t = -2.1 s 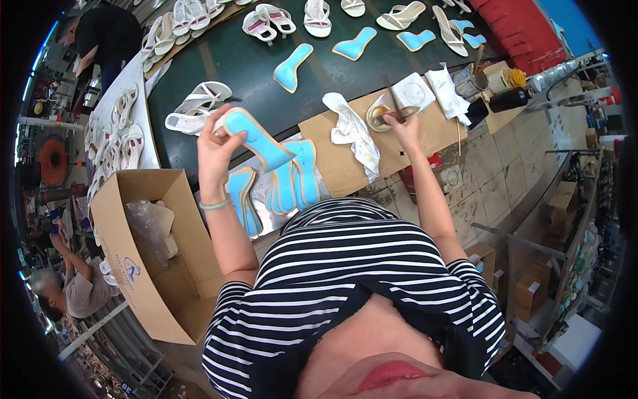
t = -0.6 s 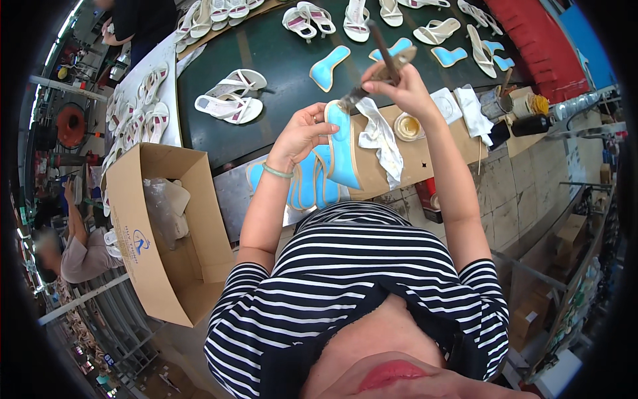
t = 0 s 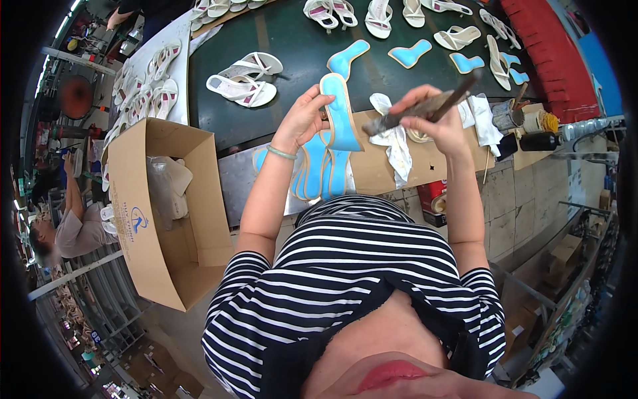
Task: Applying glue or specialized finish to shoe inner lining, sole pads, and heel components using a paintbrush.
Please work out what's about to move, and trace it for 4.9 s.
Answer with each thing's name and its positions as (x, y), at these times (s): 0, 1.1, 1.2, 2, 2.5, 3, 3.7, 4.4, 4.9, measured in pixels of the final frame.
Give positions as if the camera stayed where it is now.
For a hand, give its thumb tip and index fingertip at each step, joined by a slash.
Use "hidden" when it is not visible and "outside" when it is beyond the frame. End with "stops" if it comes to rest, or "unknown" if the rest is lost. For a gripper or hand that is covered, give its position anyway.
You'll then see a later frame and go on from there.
blue insole with tan edge: (340, 113) (345, 91) (345, 93) (347, 93) (376, 78) stops
blue insole with tan edge: (313, 168) (313, 168) (313, 168) (313, 168) (313, 168) (313, 168) (313, 168) (314, 161) (284, 162)
wooden paintbrush with cross stick: (411, 113) (389, 139) (396, 154) (429, 139) (452, 147) (462, 146) (453, 139) (446, 135) (438, 131)
left hand: (334, 96)/(338, 87) (344, 111)/(345, 74) (343, 108)/(344, 74) (345, 107)/(350, 84) (373, 82)/(372, 70) (309, 126)/(306, 114) (262, 113)/(267, 123) (319, 160)/(313, 137) (279, 153)/(271, 132)
right hand: (401, 121)/(403, 103) (389, 141)/(380, 132) (393, 153)/(387, 146) (421, 147)/(420, 137) (441, 151)/(445, 142) (456, 145)/(462, 140) (447, 135)/(451, 131) (437, 133)/(440, 130) (428, 130)/(431, 129)

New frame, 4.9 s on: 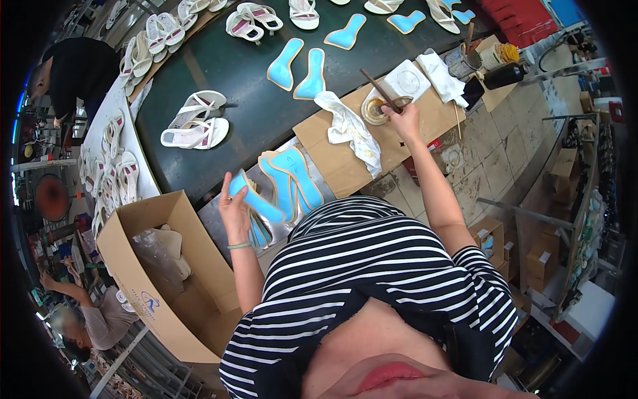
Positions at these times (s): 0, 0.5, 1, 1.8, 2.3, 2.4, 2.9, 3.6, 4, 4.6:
blue insole with tan edge: (255, 199) (263, 162) (302, 159) (290, 145) (275, 139) (274, 140) (278, 146) (290, 154) (285, 150) (290, 138)
wooden paintbrush with cross stick: (395, 105) (383, 112) (359, 70) (355, 69) (347, 75) (345, 81) (361, 60) (350, 55) (355, 79) (334, 76)
left hand: (248, 190)/(233, 172) (270, 159)/(263, 141) (309, 155)/(310, 121) (298, 137)/(286, 107) (280, 126)/(269, 109) (280, 127)/(270, 109) (282, 128)/(273, 108) (292, 142)/(292, 120) (292, 145)/(285, 115) (308, 159)/(285, 105)
right hand: (385, 108)/(387, 105) (382, 109)/(380, 107) (340, 81)/(342, 77) (331, 72)/(333, 68) (335, 80)/(337, 76) (339, 83)/(340, 77) (351, 61)/(351, 58) (333, 80)/(336, 67) (344, 96)/(343, 77) (328, 101)/(326, 85)

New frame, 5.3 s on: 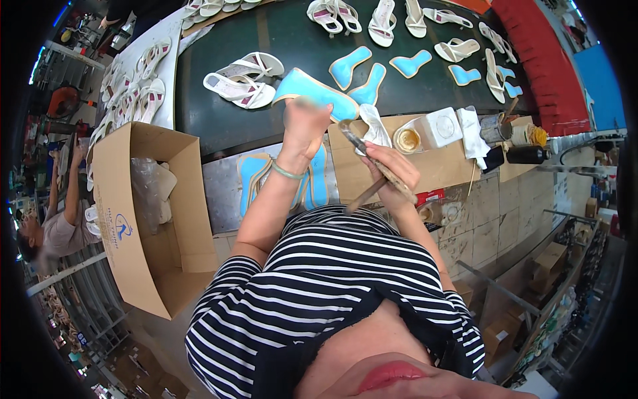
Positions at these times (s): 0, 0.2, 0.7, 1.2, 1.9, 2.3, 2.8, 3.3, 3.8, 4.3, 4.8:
blue insole with tan edge: (316, 94) (317, 89) (344, 127) (332, 107) (340, 121) (339, 134) (348, 144) (284, 104) (320, 128) (348, 142) (340, 132)
wooden paintbrush with cross stick: (378, 163) (414, 142) (409, 91) (398, 142) (399, 120) (434, 110) (424, 92) (421, 141) (420, 146) (415, 93) (398, 132)
left hand: (330, 108)/(301, 80) (333, 109)/(309, 71) (342, 150)/(349, 103) (338, 130)/(333, 86) (339, 143)/(343, 100) (338, 165)/(344, 115) (341, 173)/(352, 124) (272, 113)/(264, 82) (313, 116)/(309, 98) (346, 129)/(344, 106) (334, 121)/(334, 102)
right hand: (368, 159)/(373, 148) (390, 149)/(395, 138) (391, 99)/(395, 94) (381, 148)/(384, 135) (382, 130)/(388, 120) (416, 109)/(423, 102) (407, 97)/(413, 94) (412, 140)/(418, 141) (416, 142)/(418, 141) (400, 89)/(401, 89) (385, 134)/(388, 125)

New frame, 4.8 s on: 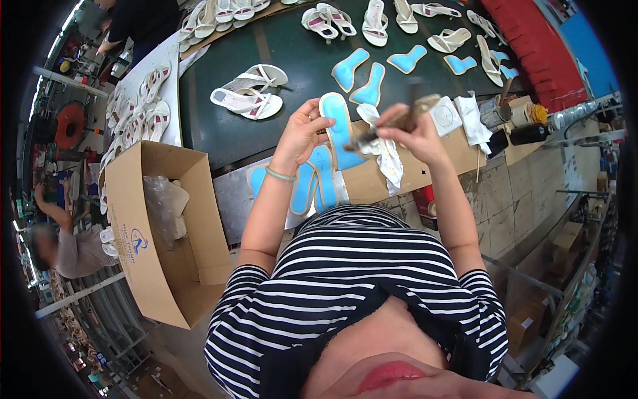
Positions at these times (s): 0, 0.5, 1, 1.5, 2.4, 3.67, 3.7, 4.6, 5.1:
blue insole with tan edge: (340, 132) (336, 126) (341, 126) (342, 103) (355, 110) (356, 114) (356, 115) (271, 91) (285, 92)
wooden paintbrush with cross stick: (394, 123) (416, 87) (398, 83) (376, 101) (420, 103) (397, 96) (399, 96) (431, 109) (434, 112)
white heeled sandal with purple label: (246, 104) (246, 104) (246, 104) (246, 104) (246, 104) (246, 104) (246, 104) (218, 97) (217, 98)
white heeled thong sandal: (257, 79) (257, 79) (257, 79) (257, 79) (257, 79) (257, 79) (257, 79) (237, 71) (229, 71)
left hand: (333, 121)/(331, 103) (328, 112)/(333, 102) (334, 104)/(339, 94) (335, 95)/(341, 93) (344, 120)/(357, 91) (345, 123)/(360, 96) (345, 123)/(360, 97) (262, 102)/(269, 81) (277, 91)/(287, 78)
right hand: (382, 126)/(383, 117) (404, 88)/(406, 78) (384, 98)/(383, 88) (366, 117)/(364, 107) (401, 113)/(400, 104) (385, 104)/(388, 95) (389, 104)/(393, 95) (418, 113)/(425, 106) (423, 114)/(430, 107)

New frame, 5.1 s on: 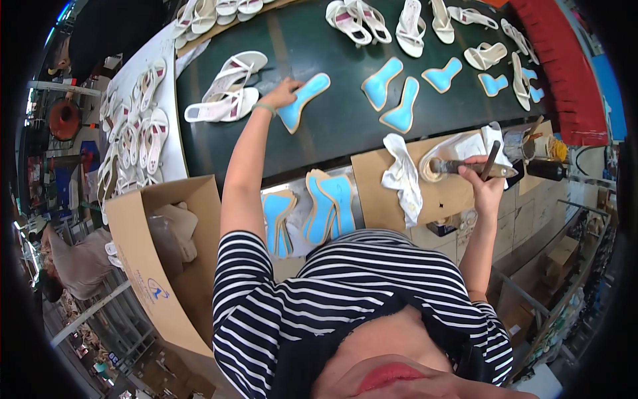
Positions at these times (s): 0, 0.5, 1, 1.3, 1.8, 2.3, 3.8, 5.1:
blue insole with tan edge: (301, 100) (309, 112) stops
blue insole with tan edge: (273, 216) (273, 216) (275, 221) (263, 218) (270, 251) (357, 253) (397, 263) (398, 259)
wooden paintbrush with cross stick: (473, 169) (484, 196) (444, 168) (459, 169) (450, 181) (452, 180) (464, 167) (457, 153)
left hand: (292, 99)/(303, 83) (269, 187)/(260, 172) (269, 209)/(257, 206) (261, 212)/(249, 215) (266, 223)/(261, 208) (347, 204)/(348, 177) (366, 192)/(365, 164) (371, 188)/(368, 164)
right hand: (461, 168)/(469, 161) (476, 194)/(483, 186) (440, 168)/(445, 163) (448, 171)/(452, 166) (450, 178)/(450, 173) (446, 182)/(449, 171) (451, 158)/(455, 158) (440, 155)/(445, 149)

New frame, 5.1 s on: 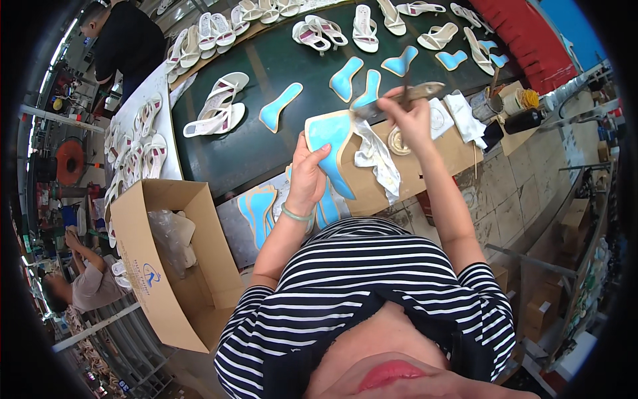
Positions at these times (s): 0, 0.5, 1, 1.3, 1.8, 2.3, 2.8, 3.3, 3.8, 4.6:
blue insole with tan edge: (330, 151) (326, 152) (332, 158) (335, 157) (303, 134) (331, 144) (313, 154) (297, 141) (342, 148) (335, 143)
wooden paintbrush with cross stick: (399, 100) (381, 127) (396, 95) (390, 100) (384, 157) (379, 125) (417, 119) (429, 133) (404, 120) (390, 147)
left hand: (327, 142)/(323, 126) (327, 155)/(325, 134) (335, 161)/(332, 136) (342, 175)/(335, 135) (320, 145)/(300, 119) (337, 163)/(332, 124) (318, 173)/(317, 139) (289, 139)/(277, 114) (337, 141)/(331, 120) (329, 137)/(326, 121)
right hand: (383, 105)/(387, 100) (370, 136)/(371, 120) (380, 107)/(384, 95) (371, 115)/(373, 101) (373, 164)/(372, 152) (367, 141)/(367, 128) (406, 125)/(410, 121) (414, 133)/(419, 130) (392, 121)/(394, 117) (375, 152)/(378, 140)

